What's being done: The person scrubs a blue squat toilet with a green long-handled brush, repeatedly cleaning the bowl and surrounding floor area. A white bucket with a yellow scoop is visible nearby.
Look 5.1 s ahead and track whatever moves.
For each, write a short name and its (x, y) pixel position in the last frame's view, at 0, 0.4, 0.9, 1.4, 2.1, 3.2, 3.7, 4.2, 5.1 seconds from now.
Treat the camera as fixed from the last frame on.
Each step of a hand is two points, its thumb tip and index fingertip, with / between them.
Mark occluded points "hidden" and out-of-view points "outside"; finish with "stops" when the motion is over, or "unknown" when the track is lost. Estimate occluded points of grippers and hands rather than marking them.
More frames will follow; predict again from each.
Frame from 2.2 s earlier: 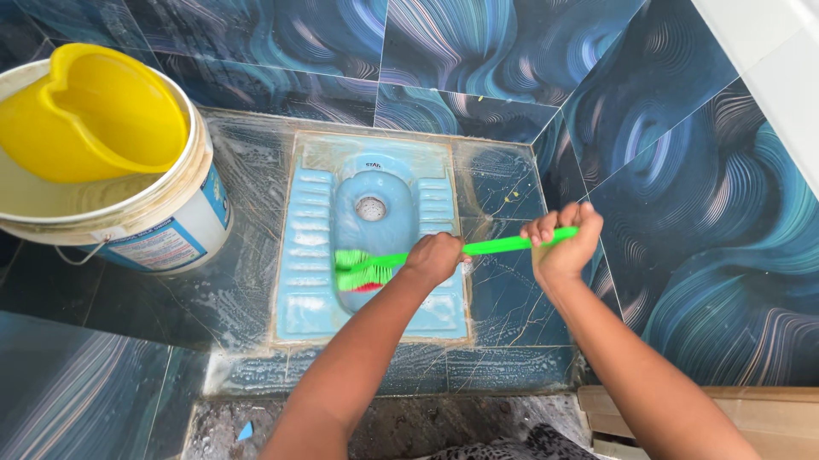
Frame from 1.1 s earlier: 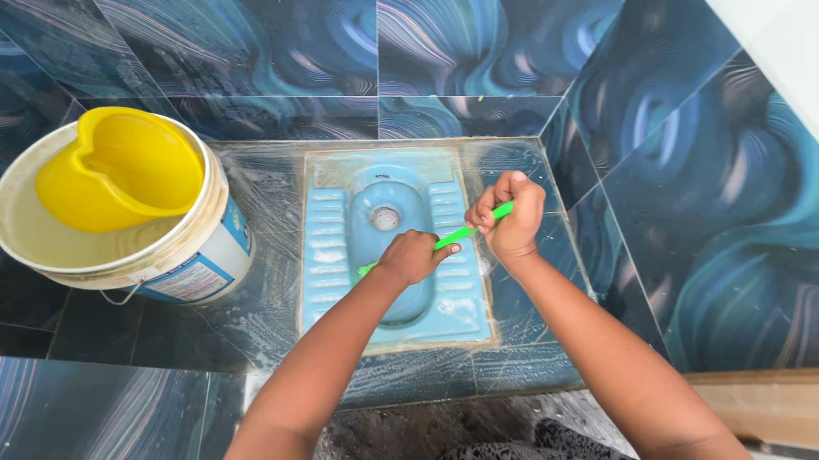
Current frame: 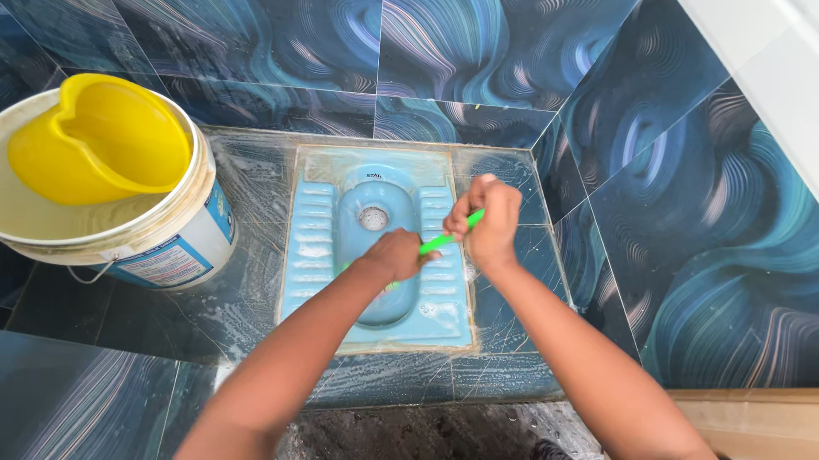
green long-handled toilet brush: (429, 247) (436, 236) (422, 245) (435, 243) (402, 248) (435, 244) (433, 244) (444, 220) (437, 229)
left hand: (423, 264)/(406, 264) (430, 258)/(412, 259) (434, 254)/(418, 255) (426, 254)/(414, 257) (416, 251)/(419, 250) (435, 249)/(424, 253) (424, 249)/(420, 250) (445, 237)/(427, 238) (435, 248)/(418, 243)
right hand: (480, 204)/(459, 242) (467, 182)/(457, 218) (460, 188)/(449, 230) (474, 188)/(466, 225) (434, 234)/(430, 264) (516, 173)/(504, 204) (496, 209)/(492, 239) (534, 168)/(513, 196) (516, 178)/(494, 208)

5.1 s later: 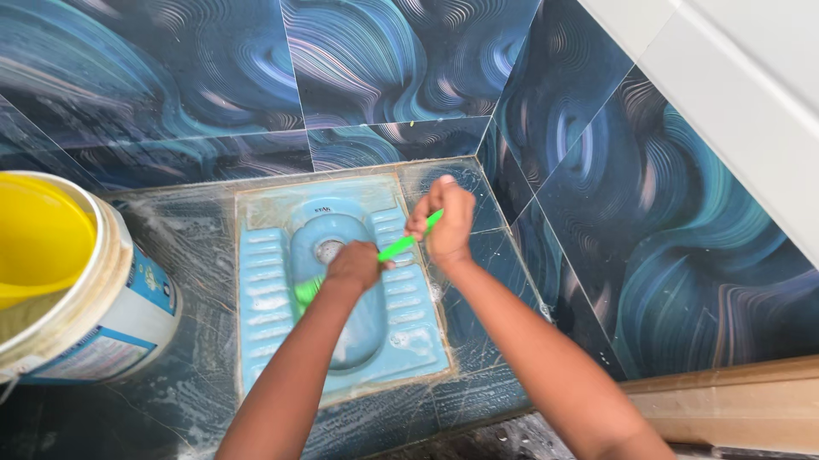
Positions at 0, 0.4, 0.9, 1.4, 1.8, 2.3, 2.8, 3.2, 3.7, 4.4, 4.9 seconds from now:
green long-handled toilet brush: (384, 254) (373, 251) (368, 259) (383, 259) (333, 257) (365, 280) (381, 262) (400, 240) (394, 268) (372, 290) (320, 300)
left hand: (390, 270)/(373, 268) (380, 271)/(371, 268) (373, 270)/(370, 268) (377, 265)/(367, 266) (369, 270)/(363, 262) (371, 286)/(365, 281) (400, 267)/(378, 275) (405, 259)/(388, 253) (380, 270)/(385, 269) (370, 295)/(372, 290) (350, 283)/(343, 294)
right hand: (448, 191)/(432, 227) (415, 208)/(401, 250) (389, 233)/(395, 262) (392, 194)/(391, 235) (333, 250)/(342, 273) (358, 216)/(368, 258) (385, 148)/(392, 180) (461, 136)/(455, 168) (468, 207)/(462, 238) (410, 262)/(413, 294) (243, 221)/(262, 265)

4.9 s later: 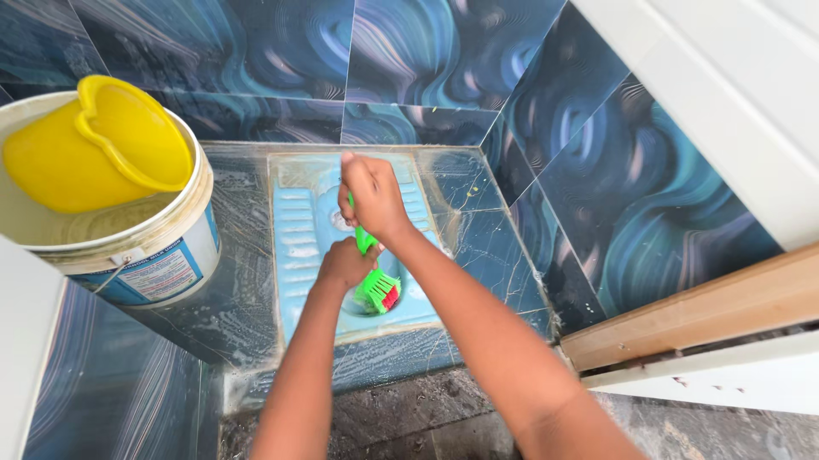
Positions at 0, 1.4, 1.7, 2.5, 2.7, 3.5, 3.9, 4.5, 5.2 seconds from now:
green long-handled toilet brush: (366, 245) (367, 226) (357, 209) (380, 241) (407, 254) (400, 228) (407, 238) (388, 231) (370, 230)
left hand: (377, 246)/(366, 258) (353, 252)/(358, 237) (362, 232)/(363, 223) (384, 257)/(388, 258) (402, 256)/(404, 253) (413, 241)/(407, 244) (402, 253)/(397, 253) (389, 241)/(389, 239) (381, 245)/(380, 249)
right hand: (349, 154)/(351, 193) (319, 273)/(329, 277) (380, 219)/(381, 227) (446, 230)/(433, 257) (484, 195)/(479, 227) (482, 188)/(463, 205) (467, 187)/(460, 213) (441, 198)/(427, 219) (396, 196)/(393, 232)

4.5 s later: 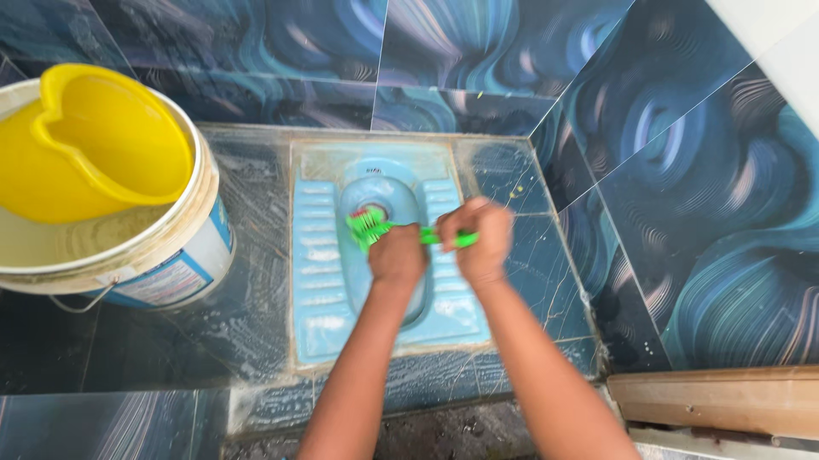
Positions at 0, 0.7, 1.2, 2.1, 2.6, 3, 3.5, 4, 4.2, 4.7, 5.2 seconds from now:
green long-handled toilet brush: (416, 235) (396, 236) (394, 246) (487, 245) (498, 220) (495, 230) (585, 223) (557, 220) (539, 195) (525, 189) (528, 189)
left hand: (417, 242)/(417, 239) (407, 249)/(406, 251) (413, 266)/(409, 268) (494, 245)/(494, 240) (516, 243)/(517, 234) (518, 245)/(519, 241) (587, 243)/(589, 230) (555, 237)/(556, 234) (550, 223)/(550, 218) (533, 218)/(530, 205) (533, 212)/(528, 194)
right hand: (483, 206)/(463, 231) (428, 206)/(422, 247) (422, 226)/(415, 262) (589, 228)/(566, 245) (594, 252)/(574, 275) (605, 232)/(571, 253) (697, 224)/(646, 246) (651, 234)/(623, 242) (633, 215)/(605, 235) (596, 200)/(576, 217) (560, 230)/(558, 242)

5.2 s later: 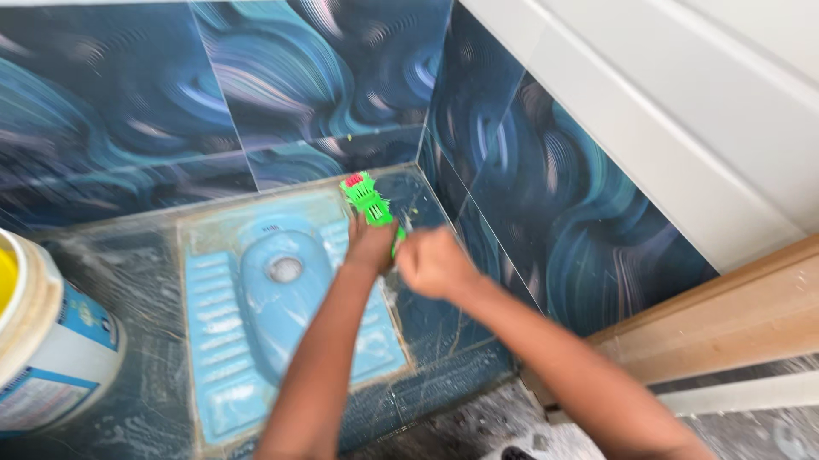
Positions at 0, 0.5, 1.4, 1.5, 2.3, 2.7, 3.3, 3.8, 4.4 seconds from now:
green long-handled toilet brush: (379, 215) (378, 222) (411, 240) (394, 225) (417, 258) (401, 223) (415, 198) (481, 302) (432, 262)
left hand: (403, 230)/(396, 215) (407, 233)/(402, 227) (416, 252)/(420, 249) (408, 252)/(414, 244) (431, 264)/(428, 260) (421, 243)/(421, 238) (448, 252)/(440, 214) (488, 283)/(486, 261) (424, 251)/(425, 242)
right hand: (396, 251)/(406, 260) (405, 246)/(414, 254) (458, 212)/(447, 236) (416, 236)/(432, 252) (463, 216)/(461, 244) (437, 210)/(441, 225) (435, 250)/(441, 255) (412, 224)/(435, 258) (409, 200)/(418, 244)

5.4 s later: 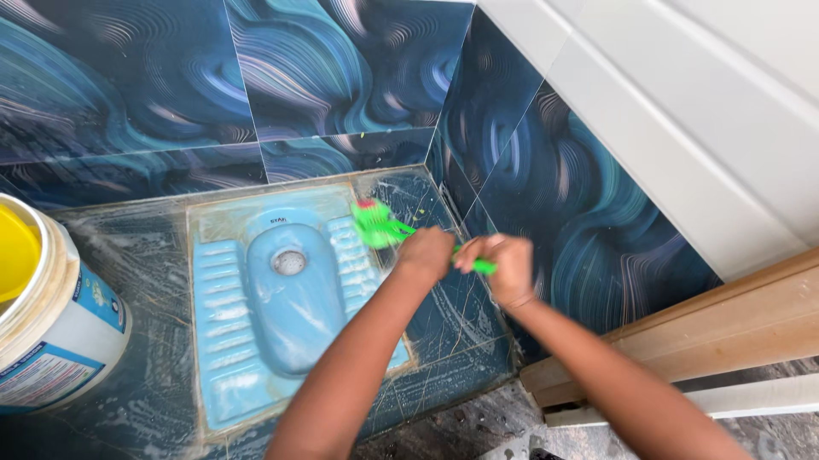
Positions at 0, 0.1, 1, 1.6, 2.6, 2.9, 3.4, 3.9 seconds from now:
green long-handled toilet brush: (422, 241) (400, 236) (403, 247) (371, 225) (339, 247) (292, 252) (353, 219) (368, 231)
left hand: (438, 260)/(442, 257) (425, 256)/(423, 247) (419, 264)/(417, 256) (409, 256)/(402, 244) (380, 249)/(380, 251) (335, 253)/(324, 249) (381, 250)/(381, 236) (374, 279)/(377, 274)
right hand: (477, 249)/(483, 267) (454, 242)/(439, 268) (469, 220)/(450, 254) (407, 239)/(403, 267) (400, 227)/(393, 249) (385, 288)/(365, 240) (407, 277)/(403, 259) (378, 318)/(381, 303)

